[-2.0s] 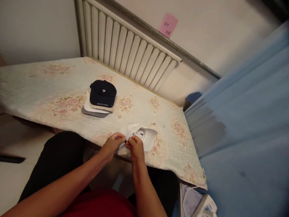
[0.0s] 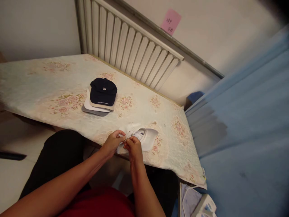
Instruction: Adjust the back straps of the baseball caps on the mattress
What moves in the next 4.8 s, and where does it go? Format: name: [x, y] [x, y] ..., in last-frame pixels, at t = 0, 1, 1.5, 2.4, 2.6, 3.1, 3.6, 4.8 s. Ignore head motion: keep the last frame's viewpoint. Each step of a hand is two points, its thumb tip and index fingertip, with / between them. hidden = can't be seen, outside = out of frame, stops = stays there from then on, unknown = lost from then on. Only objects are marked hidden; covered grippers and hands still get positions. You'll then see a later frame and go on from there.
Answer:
left hand: [127, 137]/[125, 135] [127, 137]/[129, 134] [128, 139]/[129, 134] [127, 137]/[123, 141] [127, 139]/[123, 142] [126, 140]/[123, 142] [127, 141]/[123, 140] [123, 143]/[124, 143]
right hand: [127, 139]/[128, 141] [131, 135]/[133, 138] [131, 138]/[131, 134] [131, 138]/[131, 133] [131, 138]/[132, 133] [129, 139]/[131, 134] stops

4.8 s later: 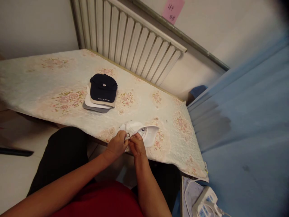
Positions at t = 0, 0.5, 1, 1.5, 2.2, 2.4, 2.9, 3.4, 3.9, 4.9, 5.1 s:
white baseball cap with dark pony logo: [138, 133] [138, 133] [140, 132] [143, 122] [139, 116] [138, 115] [136, 115] [135, 114] [134, 118] [134, 121] [134, 121]
left hand: [125, 139]/[126, 139] [126, 139]/[127, 137] [125, 140]/[124, 133] [125, 127]/[125, 117] [126, 120]/[130, 118] [126, 118]/[129, 116] [127, 116]/[131, 118] [125, 115]/[129, 116] [125, 119]/[127, 118] [122, 117]/[124, 118] [122, 117]/[124, 117]
right hand: [130, 137]/[131, 130] [132, 135]/[133, 139] [131, 130]/[131, 131] [145, 120]/[147, 119] [138, 111]/[140, 110] [136, 110]/[139, 110] [137, 111]/[140, 111] [132, 111]/[135, 110] [128, 120]/[129, 117] [128, 130]/[128, 122] [128, 130]/[128, 122]

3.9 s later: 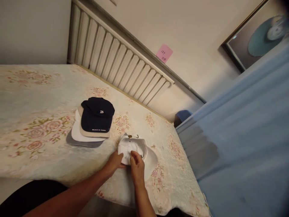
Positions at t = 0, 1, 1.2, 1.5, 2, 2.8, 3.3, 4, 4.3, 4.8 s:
right hand: [132, 157]/[132, 151] [128, 169]/[129, 157] [128, 169]/[128, 156] [126, 167]/[127, 154] [124, 165]/[124, 152] stops

